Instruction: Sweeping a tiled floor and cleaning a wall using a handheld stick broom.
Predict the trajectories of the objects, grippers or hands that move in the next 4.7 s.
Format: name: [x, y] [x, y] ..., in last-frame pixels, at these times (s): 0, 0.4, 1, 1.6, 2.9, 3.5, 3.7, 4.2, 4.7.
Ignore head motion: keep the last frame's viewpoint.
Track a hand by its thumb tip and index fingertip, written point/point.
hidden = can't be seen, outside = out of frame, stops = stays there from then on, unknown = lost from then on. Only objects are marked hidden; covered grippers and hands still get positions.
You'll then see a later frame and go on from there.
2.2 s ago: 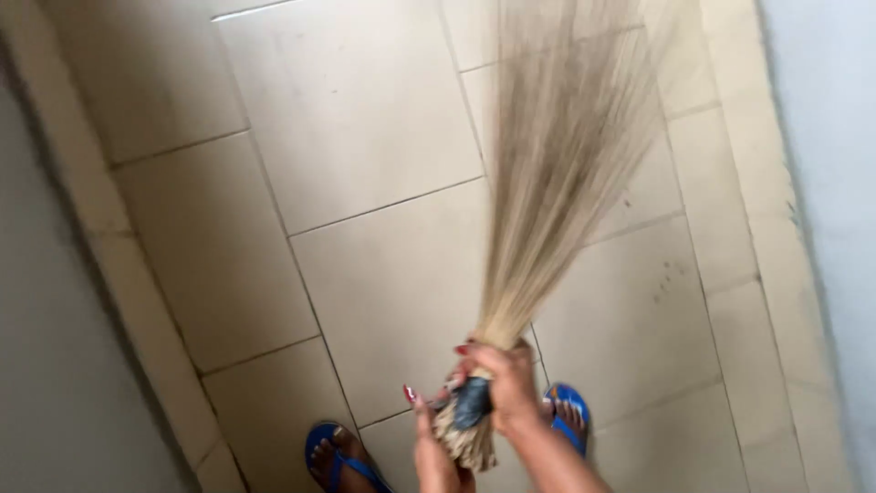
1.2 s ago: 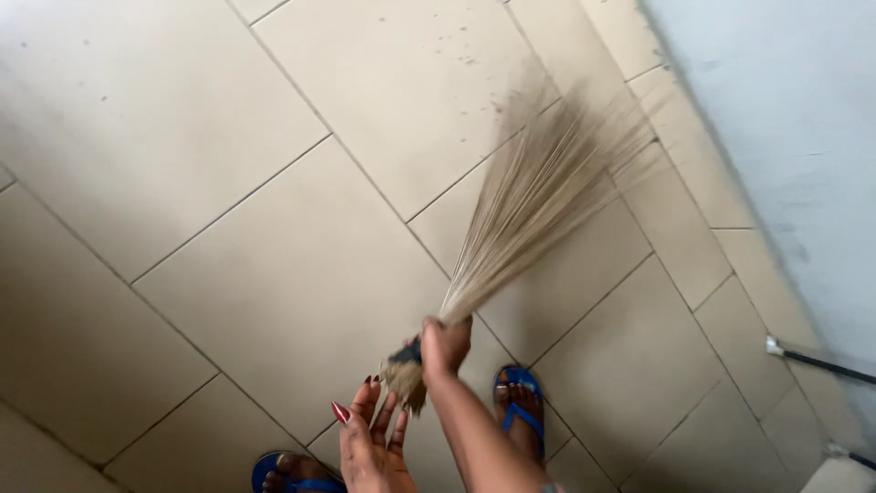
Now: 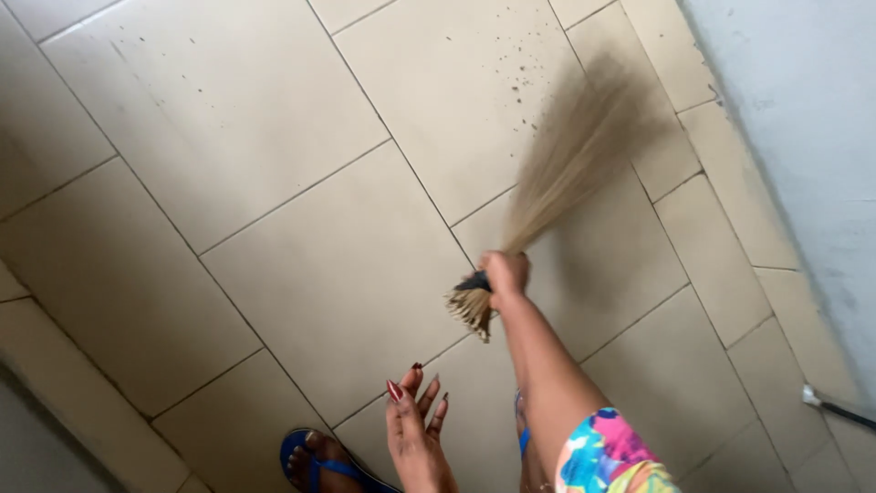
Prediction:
stick broom: [550, 194] [576, 352] [566, 203] [547, 209] [805, 336] hidden hidden hidden hidden
left hand: [395, 391]/[408, 374] [386, 387]/[399, 367] [369, 393]/[385, 378] [368, 396]/[380, 377] outside unknown
right hand: [485, 259]/[491, 257] [483, 379]/[484, 385] [479, 268]/[496, 261] [471, 283]/[479, 280] outside unknown

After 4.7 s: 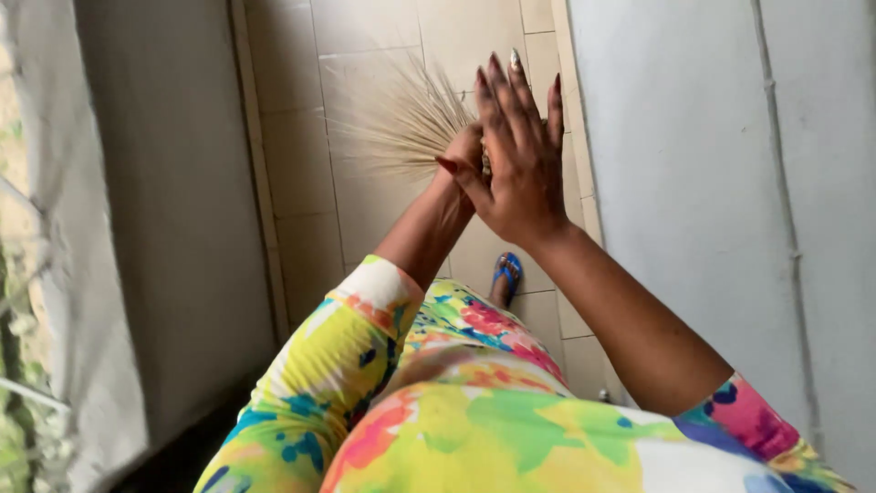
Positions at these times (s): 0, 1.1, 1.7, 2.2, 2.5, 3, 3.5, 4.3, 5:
stick broom: [438, 133] [429, 141] [414, 158] [423, 156] [400, 201] [398, 288] [403, 184] [384, 169] [393, 177]
left hand: [490, 130]/[524, 122] [498, 159]/[516, 167] [474, 198]/[467, 191] [492, 267]/[442, 245] [475, 320]/[450, 312] [453, 297]/[440, 290] [440, 294]/[434, 287] [410, 258]/[416, 253] [392, 245]/[394, 244]
right hand: [447, 164]/[488, 72] [505, 195]/[508, 125] [465, 190]/[455, 155] [450, 233]/[446, 231] [441, 245]/[443, 232] [440, 269]/[431, 265] [447, 204]/[446, 197] [431, 183]/[428, 174] [429, 189]/[427, 184]

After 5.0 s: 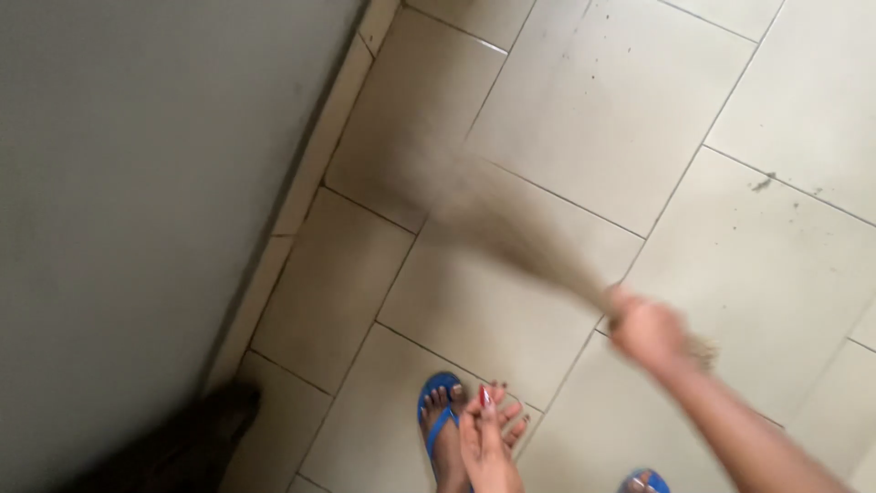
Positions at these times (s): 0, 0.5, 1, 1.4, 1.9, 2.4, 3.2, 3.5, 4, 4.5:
stick broom: [547, 253] [494, 192] [498, 368] [556, 201] [554, 275] [565, 184] [522, 411] [511, 470] [625, 272] [659, 442]
left hand: [487, 407]/[488, 397] [480, 401]/[479, 389] [454, 396]/[453, 391] [456, 440]/[457, 429] [525, 390]/[525, 391] [526, 376]/[524, 372] [509, 259]/[500, 271] [525, 225]/[523, 238] [529, 219]/[529, 226] [546, 222]/[543, 234]
right hand: [613, 321]/[611, 305] [579, 247]/[580, 228] [581, 377]/[571, 367] [637, 255]/[632, 236] [642, 315]/[632, 304] [640, 245]/[632, 233] unknown

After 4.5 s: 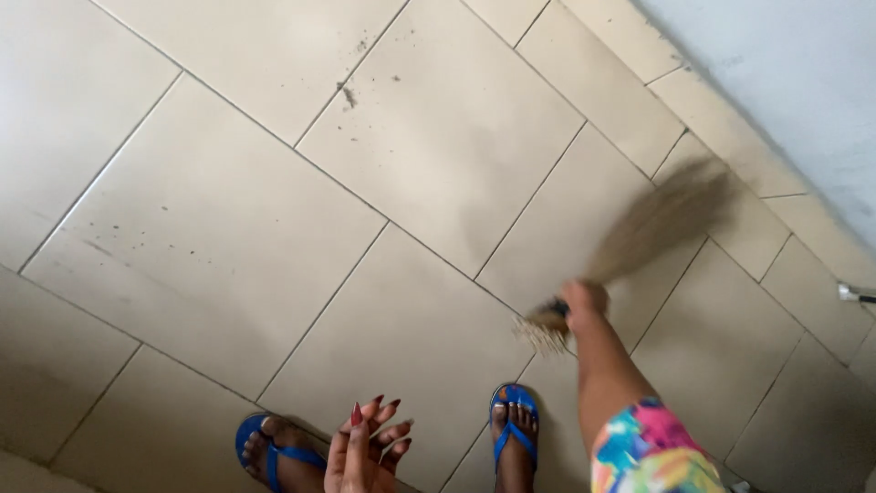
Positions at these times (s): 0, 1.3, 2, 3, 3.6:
stick broom: [630, 244] [467, 157] [414, 205] [380, 192] [404, 229]
left hand: [356, 421]/[371, 411] [347, 419]/[365, 408] [315, 425]/[334, 407] [312, 419]/[337, 390] [313, 414]/[341, 394]
right hand: [543, 282]/[545, 286] [435, 251]/[443, 246] [374, 327]/[386, 317] [369, 296]/[374, 285] [385, 348]/[389, 347]

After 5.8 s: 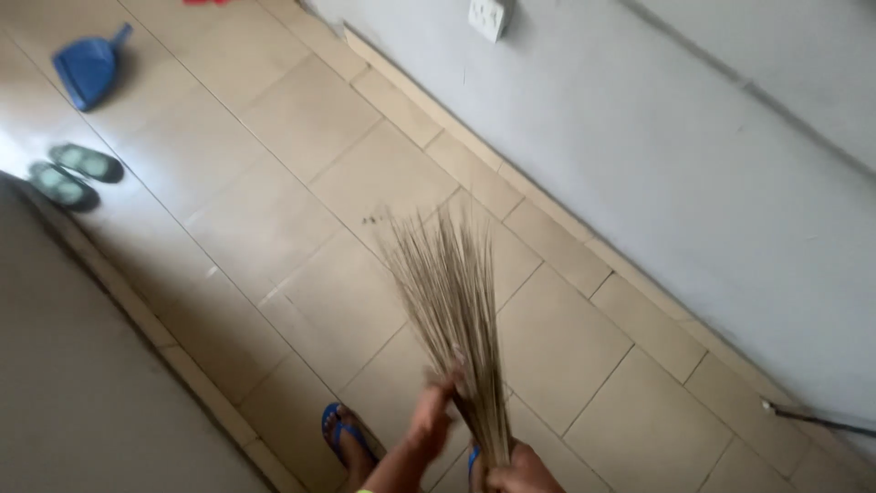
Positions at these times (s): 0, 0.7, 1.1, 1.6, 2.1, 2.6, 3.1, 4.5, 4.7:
stick broom: [472, 370] [492, 354] [486, 355] [527, 283] [576, 227] [613, 169] [599, 176] [598, 167] [587, 158]
left hand: [453, 371]/[433, 367] [569, 395]/[572, 385] [524, 405]/[550, 400] [611, 459]/[571, 394] [546, 401]/[527, 379] [548, 407]/[528, 389] [515, 402]/[500, 387] [504, 395]/[496, 380] [503, 393]/[496, 378]

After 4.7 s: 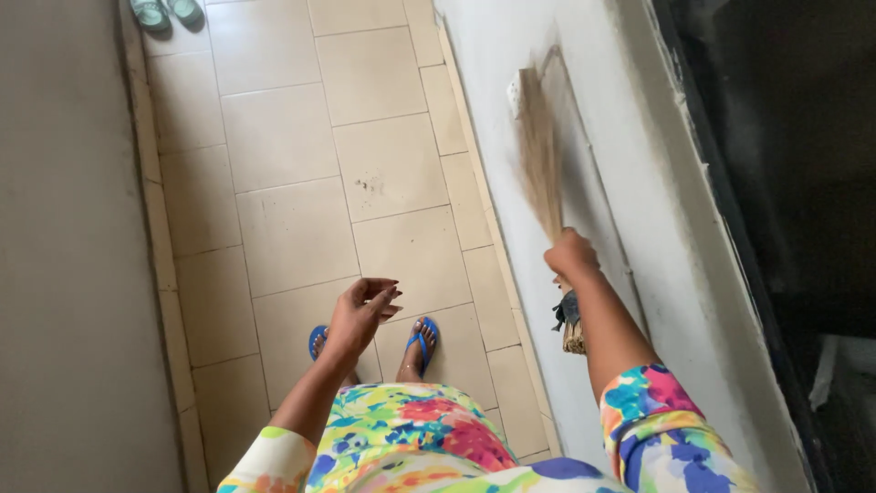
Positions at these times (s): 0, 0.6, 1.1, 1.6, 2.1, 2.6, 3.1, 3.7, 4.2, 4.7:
stick broom: [547, 205] [540, 216] [463, 224] [410, 223] [438, 235] [433, 239] [433, 236] [535, 173] [530, 185] [547, 189]
left hand: [390, 288]/[392, 284] [393, 286]/[396, 282] [442, 240]/[465, 261] [441, 225]/[454, 224] [473, 242]/[498, 246] [467, 250]/[491, 263] [482, 291]/[456, 287] [385, 301]/[383, 294] [397, 309]/[396, 306] [409, 283]/[412, 281]
right hand: [563, 254]/[564, 239] [546, 260]/[549, 246] [454, 267]/[458, 257] [457, 287]/[492, 228] [423, 294]/[468, 224] [441, 309]/[485, 226] [460, 247]/[463, 256] [548, 235]/[563, 207] [552, 235]/[560, 211] [553, 247]/[565, 225]

